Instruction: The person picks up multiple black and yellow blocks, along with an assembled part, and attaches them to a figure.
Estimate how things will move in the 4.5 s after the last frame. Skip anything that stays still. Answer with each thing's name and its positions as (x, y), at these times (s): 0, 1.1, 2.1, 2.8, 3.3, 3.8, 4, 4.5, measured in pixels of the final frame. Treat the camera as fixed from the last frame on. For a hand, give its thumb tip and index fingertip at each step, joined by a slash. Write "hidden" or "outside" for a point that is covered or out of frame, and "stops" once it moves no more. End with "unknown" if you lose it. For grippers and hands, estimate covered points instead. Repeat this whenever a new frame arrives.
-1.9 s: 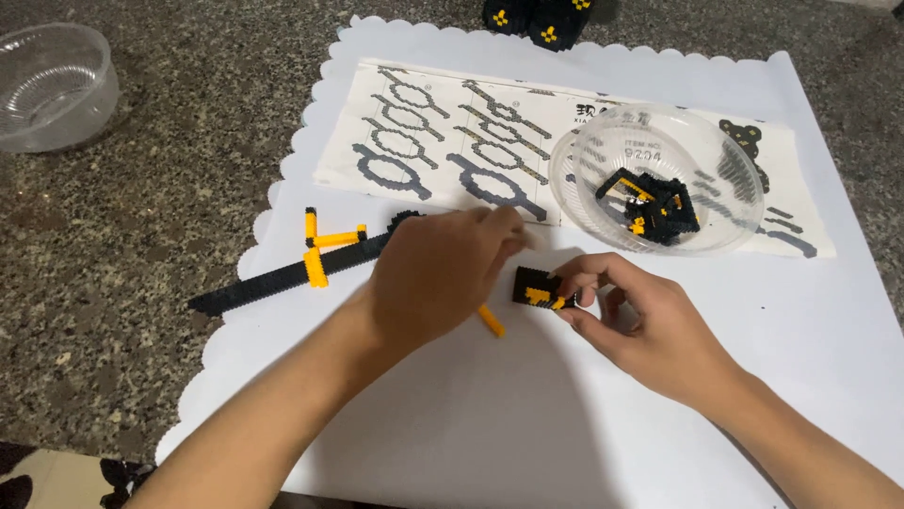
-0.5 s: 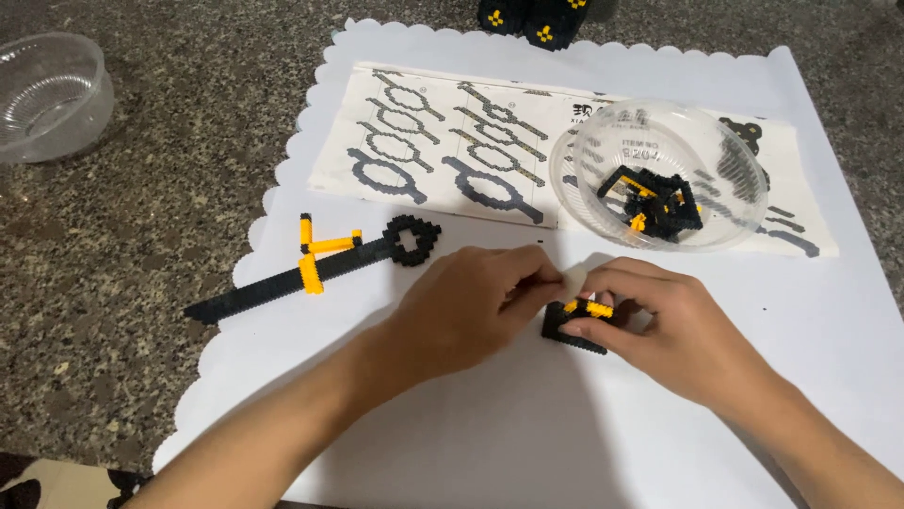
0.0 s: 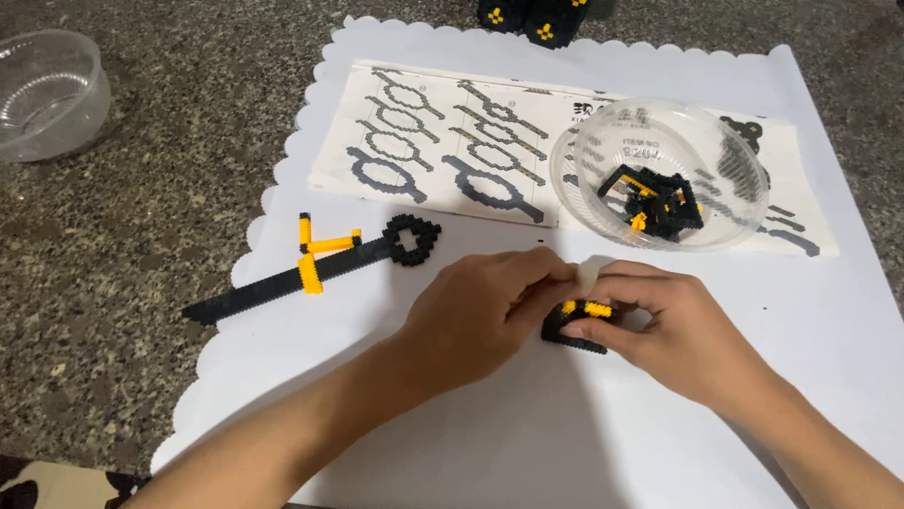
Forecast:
small white plastic mallet: (583, 273) (450, 275) stops
clear plastic bowl of blocks: (665, 177) (700, 179) (693, 195) (690, 195) (689, 197) (688, 196) (690, 197) (676, 177)
left hand: (561, 284)/(559, 288) (529, 271)/(580, 257) (534, 291)/(587, 269) (541, 287)/(587, 271) (545, 292)/(591, 272) (554, 288)/(586, 278) (553, 291)/(589, 279) (571, 272)/(604, 243)
right hand: (570, 327)/(550, 310) (607, 300)/(637, 190) (630, 240)/(622, 212) (662, 240)/(631, 216) (645, 239)/(630, 220) (641, 240)/(630, 218) (643, 238)/(628, 214) (647, 246)/(660, 212)

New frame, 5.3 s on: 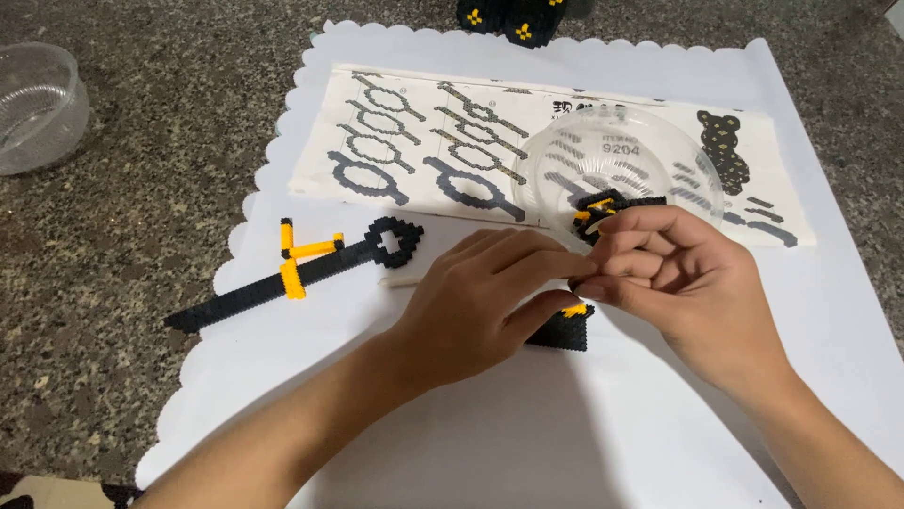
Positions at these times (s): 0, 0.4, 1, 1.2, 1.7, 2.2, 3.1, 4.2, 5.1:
clear plastic bowl of blocks: (623, 181) (623, 181) (655, 196) (651, 196) (649, 195) (659, 204) (628, 185) (619, 185) (619, 185)
tiny black block: (573, 284) (546, 262) hidden hidden hidden hidden hidden hidden hidden
tiny yellow block: hidden hidden hidden hidden hidden hidden (622, 233) (574, 300) (559, 308)
left hand: (577, 290)/(591, 268) (536, 265)/(546, 259) (516, 292)/(566, 265) (516, 290)/(567, 257) (545, 293)/(570, 265) (544, 291)/(569, 267) (535, 282)/(570, 223) (556, 301)/(564, 294) (547, 310)/(547, 306)
right hand: (592, 293)/(606, 233) (638, 222)/(643, 198) (597, 271)/(592, 211) (606, 267)/(605, 221) (614, 265)/(590, 238) (611, 261)/(592, 239) (628, 233)/(615, 229) (588, 295)/(595, 246) (566, 328)/(565, 315)

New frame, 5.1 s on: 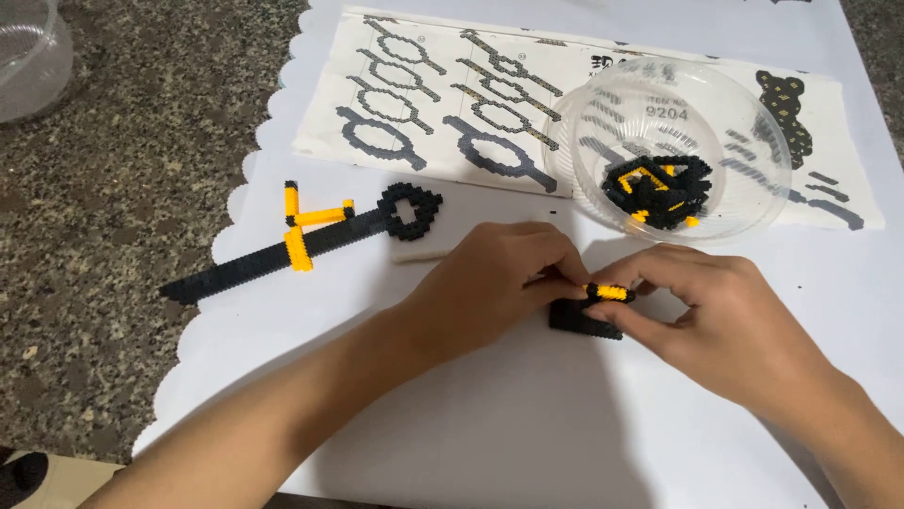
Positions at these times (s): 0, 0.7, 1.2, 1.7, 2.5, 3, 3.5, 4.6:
black and yellow block assembly: (590, 310) (589, 311) (590, 313) (587, 309) (589, 308) (568, 303) (572, 294) (568, 271)
small white plastic mallet: (427, 256) (427, 256) (427, 256) (544, 252) (611, 270) (600, 254) (577, 222) (574, 222)
left hand: (576, 291)/(577, 287) (575, 295)/(577, 291) (574, 289)/(578, 295) (529, 231)/(533, 224) (584, 269)/(543, 287) (573, 257)/(583, 266) (563, 226)/(562, 228) (556, 227)/(563, 224)
right hand: (596, 311)/(595, 297) (589, 306)/(594, 313) (591, 306)/(596, 313) (592, 309)/(590, 307) (590, 305)/(588, 295) (598, 298)/(594, 287) (559, 321)/(559, 252) (611, 298)/(563, 240)

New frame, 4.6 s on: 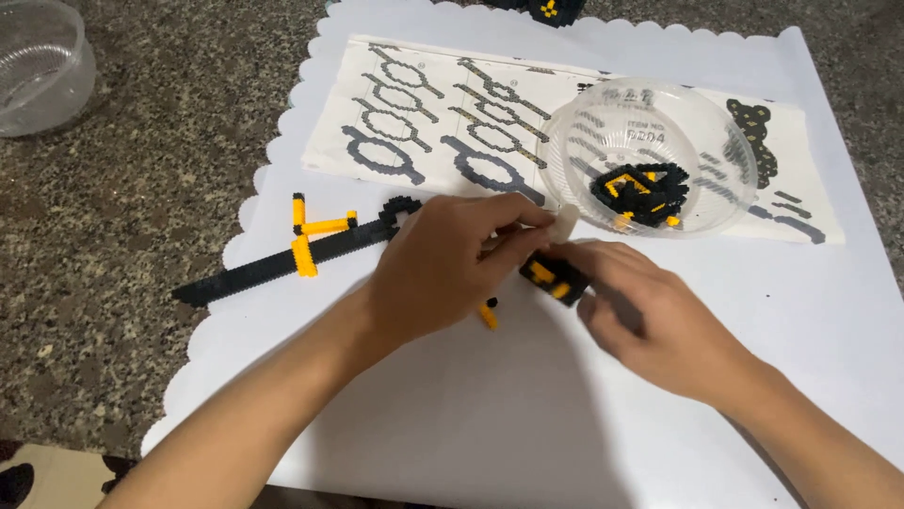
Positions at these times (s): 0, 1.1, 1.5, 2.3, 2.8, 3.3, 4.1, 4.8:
black and yellow block assembly: (554, 276) (564, 277) (577, 280) (554, 269) (558, 270) (577, 287) (569, 301) (567, 302)
small white plastic mallet: (555, 228) (575, 257) (592, 260) (507, 233) (445, 251) stops
tiny black block: (492, 301) (492, 301) (492, 301) (492, 301) hidden hidden (554, 278) (557, 280)
left hand: (541, 233)/(548, 232) (567, 263)/(567, 260) (563, 270)/(569, 275) (491, 231)/(504, 229) (496, 272)/(503, 283) (512, 252)/(523, 259) (546, 281)/(554, 280) (548, 286)/(547, 286)
right hand: (593, 301)/(549, 248) (570, 304)/(559, 242) (573, 303)/(576, 292) (575, 296)/(566, 248) (566, 311)/(566, 248) (566, 319)/(562, 269) (576, 294)/(568, 290) (572, 296)/(560, 283)

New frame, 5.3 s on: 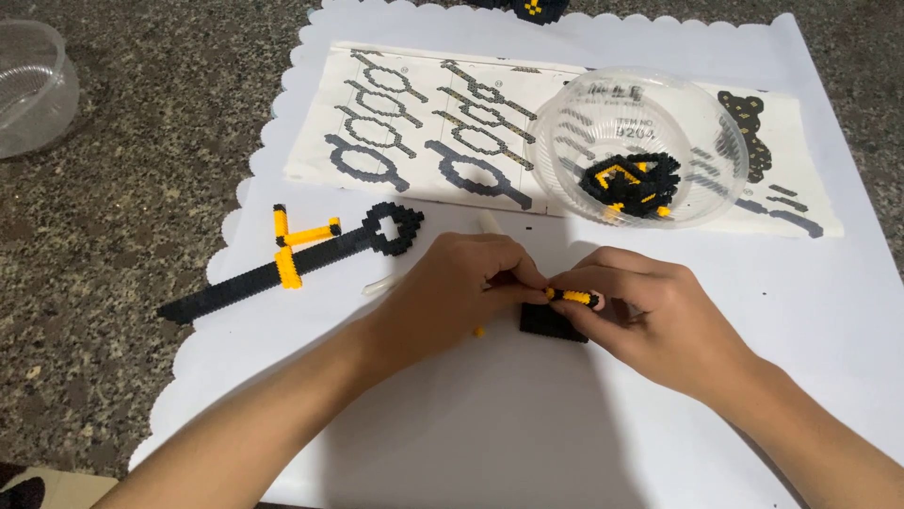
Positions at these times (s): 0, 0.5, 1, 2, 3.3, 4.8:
small white plastic mallet: (429, 262) (429, 262) (429, 262) (495, 247) (522, 268) (542, 283)
left hand: (537, 296)/(534, 297) (524, 292)/(538, 297) (537, 300)/(550, 289) (493, 253)/(497, 227) (527, 278)/(517, 281) (523, 314)/(521, 311)

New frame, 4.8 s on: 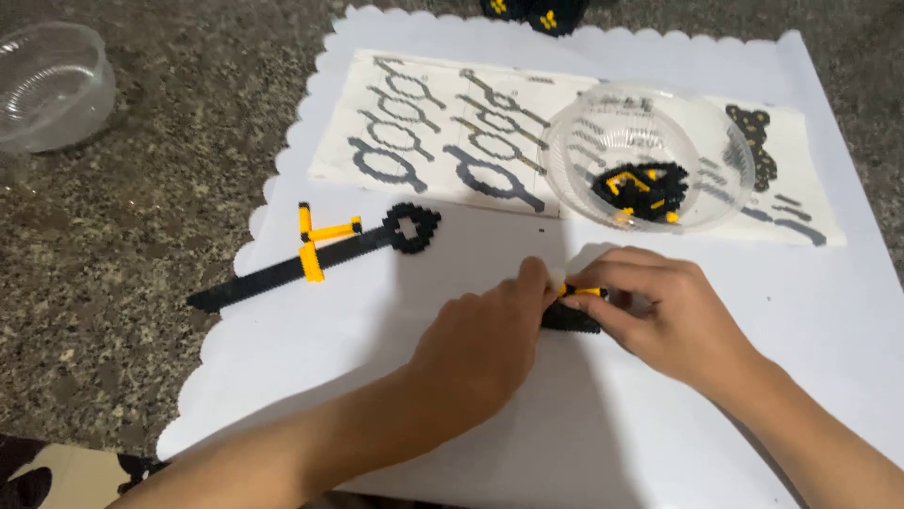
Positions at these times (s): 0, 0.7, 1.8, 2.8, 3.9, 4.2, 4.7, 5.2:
black and yellow block assembly: (573, 308) (574, 310) (579, 301) (586, 290) (574, 269) (586, 311) (573, 295) (570, 289)
small white plastic mallet: (552, 280) (554, 262) (473, 146) (442, 252) stops
left hand: (532, 310)/(530, 308) (548, 282)/(528, 294) (462, 167)/(467, 227) (538, 261)/(555, 251) (541, 281)/(568, 273) (537, 302)/(581, 298) (561, 308)/(565, 296) (555, 299)/(561, 289)
right hand: (578, 298)/(569, 298) (580, 303)/(573, 305) (581, 299)/(573, 288) (604, 285)/(590, 265) (665, 225)/(657, 218) (649, 243)/(645, 233) (636, 267)/(661, 231) (637, 269)/(643, 225)

